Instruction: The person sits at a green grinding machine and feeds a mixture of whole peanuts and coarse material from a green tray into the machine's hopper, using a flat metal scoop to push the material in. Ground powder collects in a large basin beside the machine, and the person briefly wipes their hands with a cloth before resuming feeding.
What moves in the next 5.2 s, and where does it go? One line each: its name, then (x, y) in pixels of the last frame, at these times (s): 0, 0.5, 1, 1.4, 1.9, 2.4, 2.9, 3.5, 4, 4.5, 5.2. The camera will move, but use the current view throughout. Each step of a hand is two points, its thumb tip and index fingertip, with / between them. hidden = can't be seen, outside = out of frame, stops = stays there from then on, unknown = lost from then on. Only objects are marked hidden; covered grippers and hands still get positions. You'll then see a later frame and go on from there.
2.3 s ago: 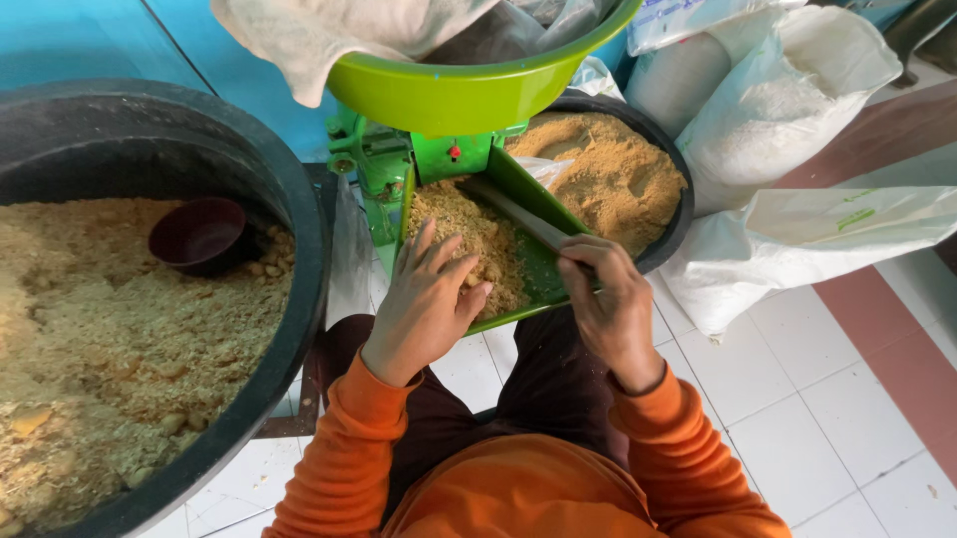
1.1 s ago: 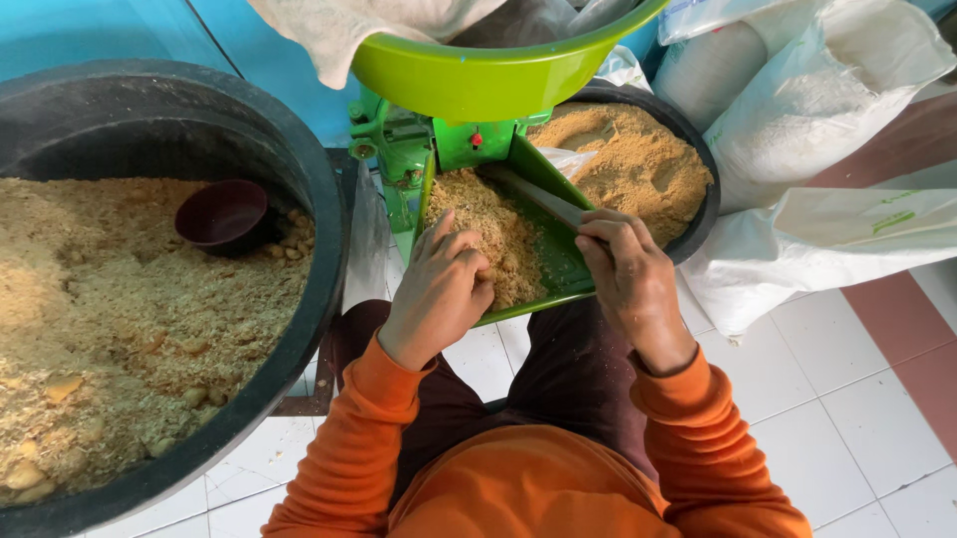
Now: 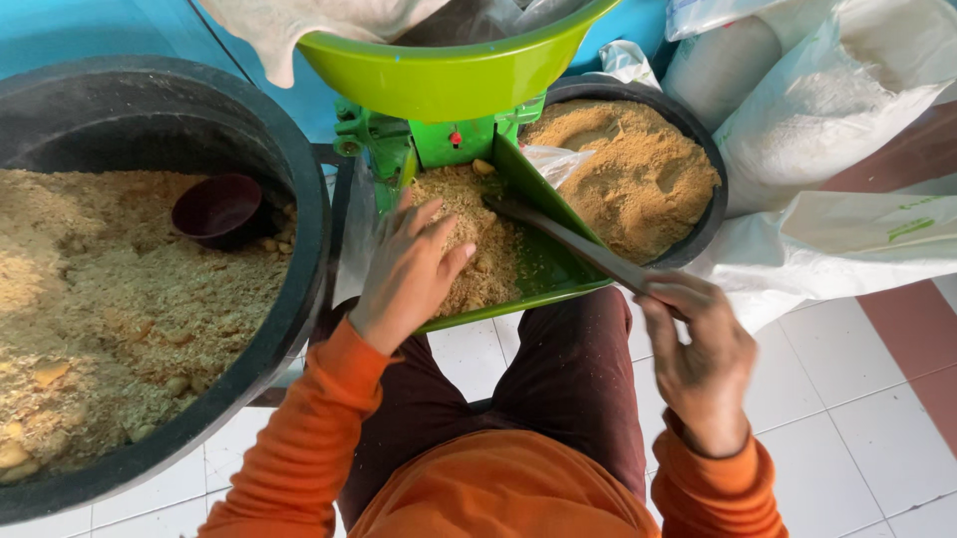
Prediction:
long flat spatula scoop: (586, 250) (552, 228) (545, 229) (520, 209) (567, 245) (568, 236) (521, 215) (505, 207) (509, 212) stops
left hand: (470, 252)/(452, 221) (433, 292)/(417, 283) (423, 301)/(400, 296) (420, 296)/(402, 297) (460, 195)/(437, 187) (458, 257)/(437, 276) (462, 265)/(446, 264) (464, 267)/(447, 260) stops
right hand: (638, 293)/(657, 284) (589, 279)/(604, 271) (570, 260)/(584, 255) (540, 251)/(546, 240) (604, 288)/(618, 279) (607, 259)/(628, 257) (543, 257)/(553, 249) (519, 255)/(524, 242) (520, 256)/(524, 243) (524, 257)/(528, 245) (542, 254)/(546, 239)

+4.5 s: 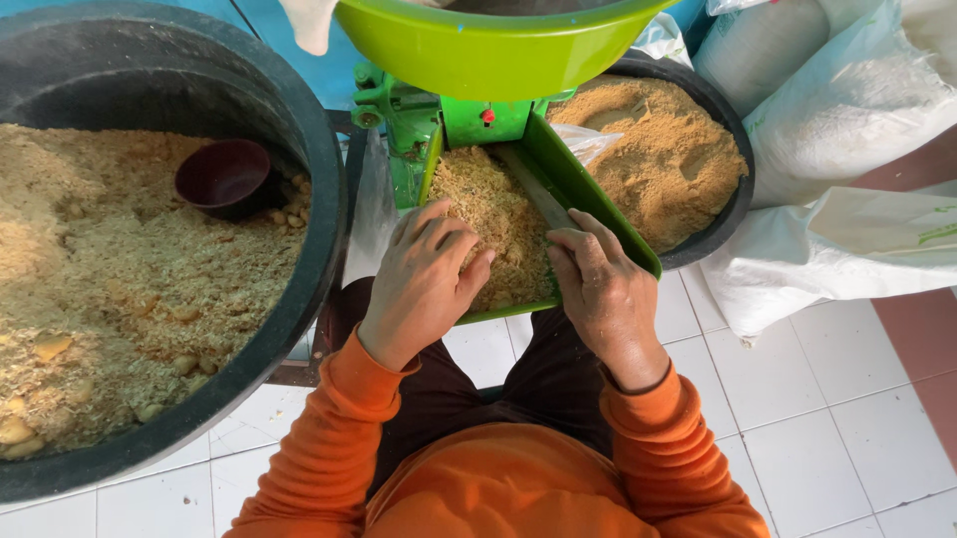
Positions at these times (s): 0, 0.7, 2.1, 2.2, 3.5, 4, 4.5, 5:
long flat spatula scoop: (544, 200) (550, 198) (549, 198) (548, 200) (550, 197) (568, 199) (684, 239) (597, 217)
right hand: (555, 250)/(561, 238) (576, 250)/(583, 234) (569, 252)/(575, 229) (566, 249)/(574, 228) (569, 243)/(576, 226) (599, 241)/(602, 231) (744, 271)/(777, 264) (645, 267)/(660, 256)

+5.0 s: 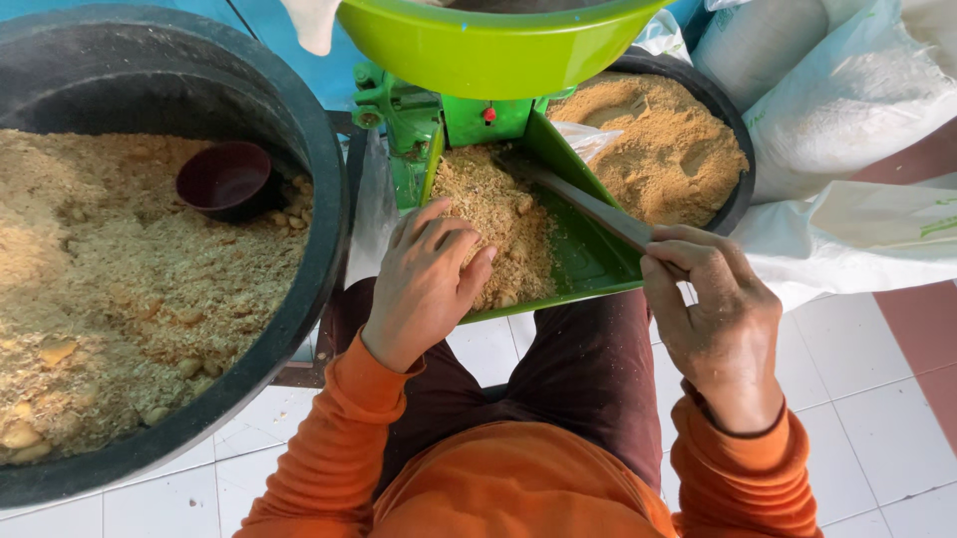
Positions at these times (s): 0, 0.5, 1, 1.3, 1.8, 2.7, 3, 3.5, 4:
long flat spatula scoop: (601, 212) (589, 206) (594, 213) (428, 163) (195, 159) (312, 223) (304, 220) stops
left hand: (489, 255)/(472, 247) (477, 246)/(473, 239) (578, 224)/(593, 178) (466, 201)/(458, 182) (271, 192)/(265, 156) (321, 243)/(310, 234) (39, 268)/(149, 206) outside outside
right hand: (649, 261)/(664, 250) (629, 234)/(646, 228) (610, 277)/(650, 248) (565, 189)/(571, 187) (563, 178)/(568, 174) (537, 189)/(546, 190) (220, 324)/(176, 295) outside outside

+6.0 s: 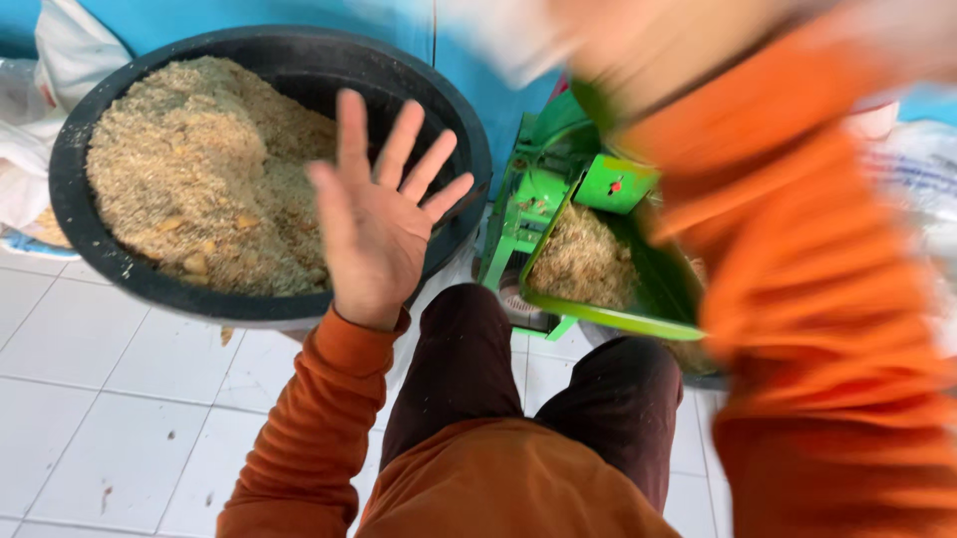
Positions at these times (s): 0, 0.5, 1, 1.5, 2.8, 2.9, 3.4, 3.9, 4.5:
beige wiping cloth: hidden (363, 276) (452, 314) (120, 464) (181, 347) (143, 390) (157, 398) (159, 352) (211, 343)
left hand: (308, 182)/(348, 108) (289, 346)/(280, 249) (428, 323)/(410, 269) (159, 427)/(123, 406) (193, 464)/(171, 423) (171, 461)/(140, 419) (102, 434)/(107, 397) (175, 382)/(154, 368) (190, 332)/(176, 323)

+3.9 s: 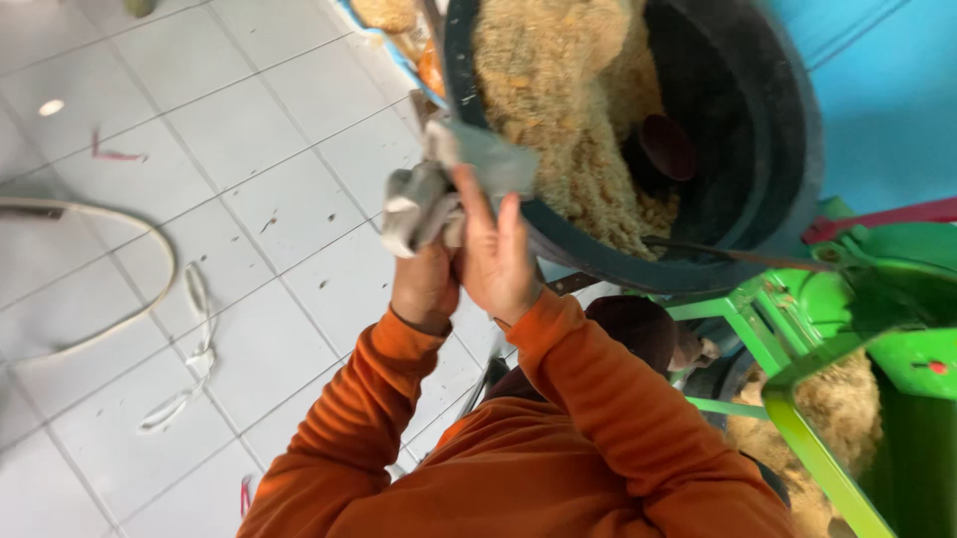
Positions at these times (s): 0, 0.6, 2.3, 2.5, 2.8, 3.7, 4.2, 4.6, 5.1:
long flat spatula scoop: (736, 256) (736, 256) hidden hidden hidden hidden hidden hidden (734, 234)
beige wiping cloth: (441, 182) (537, 231) outside outside outside outside outside outside outside
left hand: (436, 217)/(428, 192) (537, 212)/(533, 196) outside outside outside outside outside unknown
right hand: (518, 194)/(444, 158) (641, 279)/(668, 257) unknown

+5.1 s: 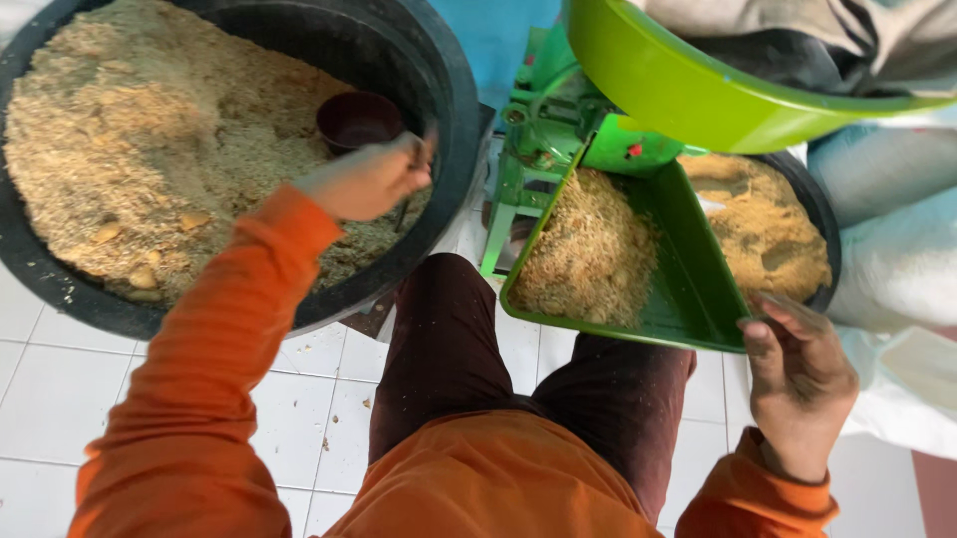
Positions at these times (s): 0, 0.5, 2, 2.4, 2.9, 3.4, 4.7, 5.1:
long flat spatula scoop: (419, 167) (716, 274) (809, 309) (743, 286) (731, 276) (714, 265) stops
left hand: (431, 179)/(422, 167) (680, 296)/(693, 240) (583, 297)/(560, 247) (586, 291)/(569, 250) (600, 290)/(584, 250) (598, 284)/(582, 243) (587, 277)/(574, 237) (586, 281)/(572, 241)
right hand: (755, 330)/(765, 316) (739, 342)/(848, 293) (916, 398)/outside (782, 340)/(825, 356) (772, 344)/(818, 361) (751, 336)/(789, 353) (734, 306)/(770, 313) (744, 320)/(782, 324)

